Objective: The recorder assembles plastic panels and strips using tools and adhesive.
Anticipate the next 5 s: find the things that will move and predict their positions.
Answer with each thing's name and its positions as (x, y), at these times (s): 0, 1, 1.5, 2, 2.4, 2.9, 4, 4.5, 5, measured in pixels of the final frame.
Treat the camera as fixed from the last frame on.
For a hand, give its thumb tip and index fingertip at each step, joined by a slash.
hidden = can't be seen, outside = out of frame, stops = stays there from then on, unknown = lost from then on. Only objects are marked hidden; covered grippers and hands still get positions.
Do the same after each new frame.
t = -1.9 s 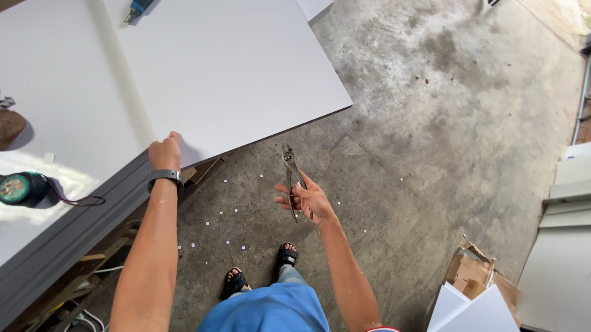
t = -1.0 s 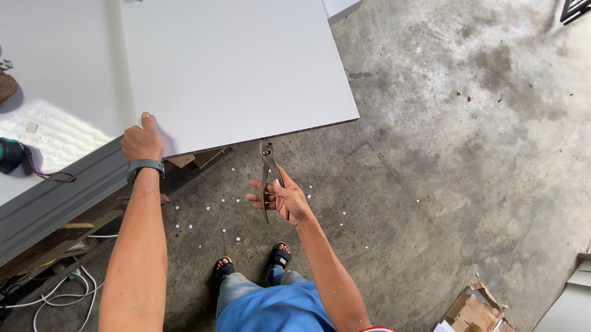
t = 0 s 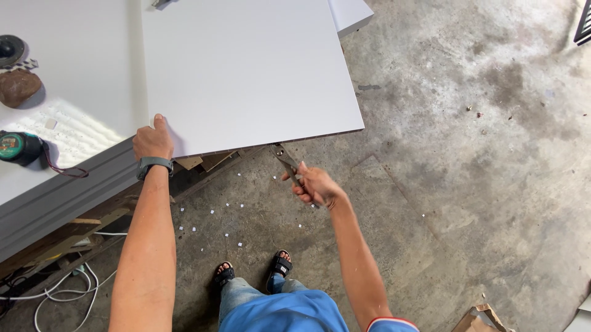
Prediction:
metal slip-joint pliers: (292, 170) (259, 195) (272, 176) (290, 167) (257, 174) (260, 184) (288, 180) (291, 176) (283, 174)
right hand: (304, 161)/(286, 179) (260, 202)/(253, 203) (275, 181)/(266, 171) (296, 168)/(285, 174) (255, 177)/(243, 178) (258, 193)/(253, 182) (289, 180)/(280, 171) (297, 179)/(286, 173) (283, 174)/(270, 170)

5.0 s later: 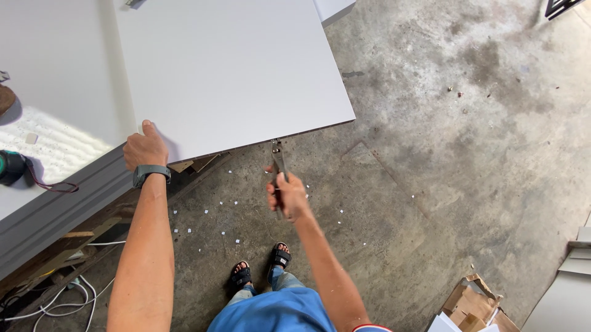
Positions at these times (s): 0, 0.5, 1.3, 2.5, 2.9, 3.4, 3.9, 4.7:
metal slip-joint pliers: (279, 172) (264, 169) (239, 191) (297, 167) (284, 168) (293, 180) (304, 177) (307, 164)
right hand: (279, 172)/(265, 169) (260, 170)/(249, 165) (238, 194)/(231, 188) (302, 172)/(291, 162) (283, 170)/(270, 173) (298, 179)/(288, 194) (308, 185)/(299, 177) (309, 165)/(294, 164)

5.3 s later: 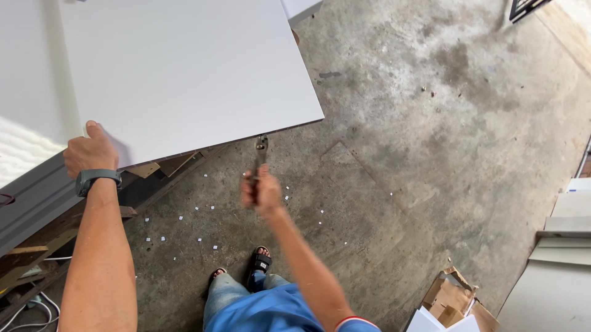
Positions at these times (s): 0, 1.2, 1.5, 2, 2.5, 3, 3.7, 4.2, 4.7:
metal slip-joint pliers: (259, 167) (284, 162) (267, 162) (293, 157) (307, 168) (292, 161) (255, 152) (298, 173) (304, 156)
left hand: (92, 124)/(103, 151) (204, 147)/(224, 105) stops
right hand: (267, 164)/(248, 178) (287, 163)/(272, 165) (267, 160)/(256, 168) (297, 156)/(290, 171) (310, 172)/(304, 182) (297, 165)/(281, 157) (252, 148)/(243, 153) (299, 177)/(286, 174) (306, 154)/(289, 156)

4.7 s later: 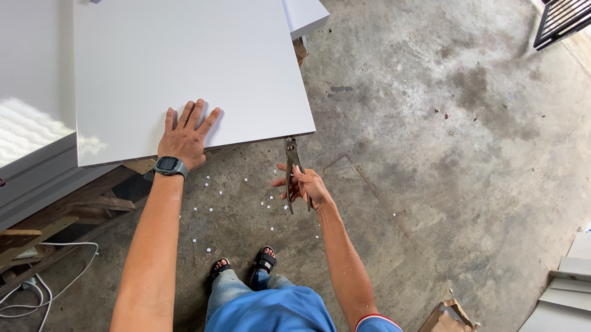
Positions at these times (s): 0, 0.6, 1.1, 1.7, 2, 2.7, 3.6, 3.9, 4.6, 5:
metal slip-joint pliers: (294, 167) (256, 156) (299, 187) (306, 165) (301, 165) (294, 168) (317, 168) (314, 163) (311, 160) (292, 157)
right hand: (295, 165)/(279, 166) (258, 150)/(246, 153) (298, 191)/(287, 192) (307, 164)/(292, 167) (299, 165)/(289, 174) (293, 172)/(284, 163) (320, 169)/(305, 164) (317, 161)/(301, 159) (314, 161)/(299, 163) (292, 154)/(281, 157)

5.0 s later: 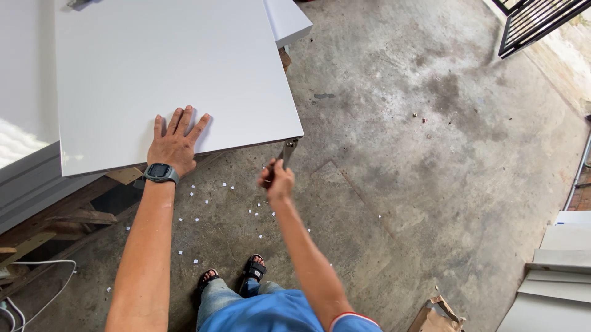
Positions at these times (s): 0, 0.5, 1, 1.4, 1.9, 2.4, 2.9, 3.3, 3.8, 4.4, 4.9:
metal slip-joint pliers: (282, 162) (287, 186) (231, 116) (168, 86) (171, 88) stops
blue and black utility knife: outside outside outside outside outside (143, 10) (205, 98) (255, 168) (262, 164) (258, 171) (251, 170)
left hand: (193, 159)/(209, 116) (192, 157)/(211, 115) (184, 162)/(181, 135) (125, 172)/(107, 142) (127, 171)/(133, 139) (115, 169)/(127, 132) (152, 173)/(131, 118) (139, 166)/(133, 114) stops
right hand: (281, 160)/(271, 163) (285, 187)/(275, 189) (229, 131)/(243, 125) (166, 102)/(186, 88) (121, 13)/outside (149, 22)/(157, 10) (258, 165)/(264, 143) (243, 164)/(251, 130) (241, 163)/(250, 131) (242, 164)/(247, 138) (231, 166)/(235, 139)

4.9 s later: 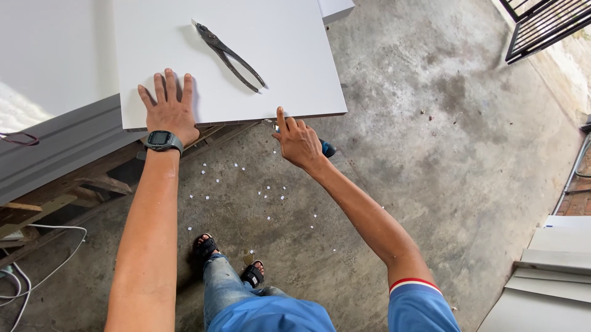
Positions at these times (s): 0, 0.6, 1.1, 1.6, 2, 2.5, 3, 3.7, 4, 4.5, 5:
blue and black utility knife: (304, 137) (310, 139) (312, 137) (324, 139) (318, 136) (320, 133) (321, 132) (331, 134) (331, 133) (329, 129) (339, 130)
right hand: (274, 135)/(281, 108) (285, 139)/(289, 107) (286, 130)/(294, 106) (302, 136)/(311, 106) (295, 133)/(305, 101) (295, 131)/(304, 99) (296, 130)/(302, 100) (307, 126)/(312, 102) (311, 130)/(317, 100) (307, 128)/(316, 95) (317, 128)/(326, 97)

